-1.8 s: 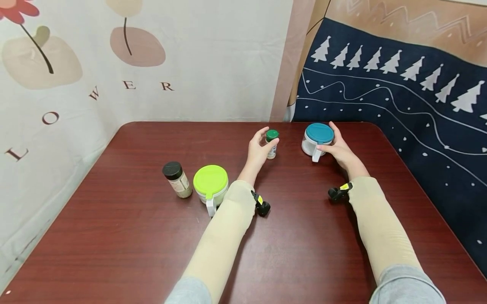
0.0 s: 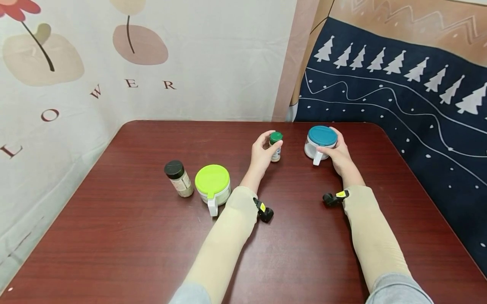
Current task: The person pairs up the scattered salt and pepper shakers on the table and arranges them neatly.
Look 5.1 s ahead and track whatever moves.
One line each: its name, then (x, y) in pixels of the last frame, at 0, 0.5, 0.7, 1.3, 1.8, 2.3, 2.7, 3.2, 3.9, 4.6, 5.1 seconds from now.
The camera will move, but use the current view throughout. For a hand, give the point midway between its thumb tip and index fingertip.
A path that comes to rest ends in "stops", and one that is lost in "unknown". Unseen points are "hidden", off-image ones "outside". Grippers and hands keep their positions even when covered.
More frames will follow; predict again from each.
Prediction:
small green-capped spice shaker: (275, 147) (278, 146) (279, 147) (283, 147) (281, 152) (283, 154) (283, 156) (283, 161) (279, 167) (278, 173) (278, 176)
blue-lidded seasoning jar with handle: (320, 144) (319, 144) (320, 144) (321, 145) (320, 149) (322, 152) (324, 155) (324, 159) (322, 165) (323, 170) (320, 173)
left hand: (272, 135) (275, 135) (277, 136) (281, 136) (279, 141) (282, 143) (282, 146) (282, 151) (278, 157) (276, 165) (276, 168)
right hand: (318, 136) (316, 137) (318, 137) (319, 138) (317, 141) (319, 146) (321, 149) (321, 152) (320, 159) (320, 163) (319, 167)

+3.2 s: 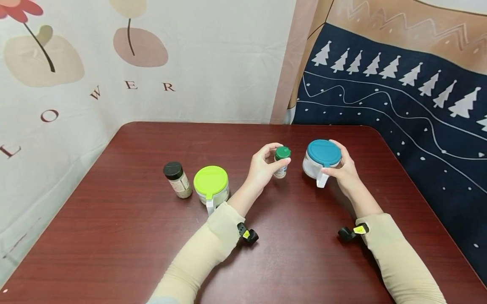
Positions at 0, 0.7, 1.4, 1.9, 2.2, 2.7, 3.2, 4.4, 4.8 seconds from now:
small green-capped spice shaker: (282, 162) (277, 168) (276, 174) (276, 177) (276, 177) (276, 178) (277, 179) stops
blue-lidded seasoning jar with handle: (322, 160) (320, 166) (320, 171) (318, 174) (316, 176) (314, 178) (312, 181) (308, 185) (308, 185)
left hand: (280, 153) (276, 159) (275, 166) (275, 169) (275, 170) (274, 170) (276, 172) stops
right hand: (319, 154) (318, 161) (318, 165) (316, 168) (314, 171) (312, 174) (310, 176) (305, 181) (304, 181)

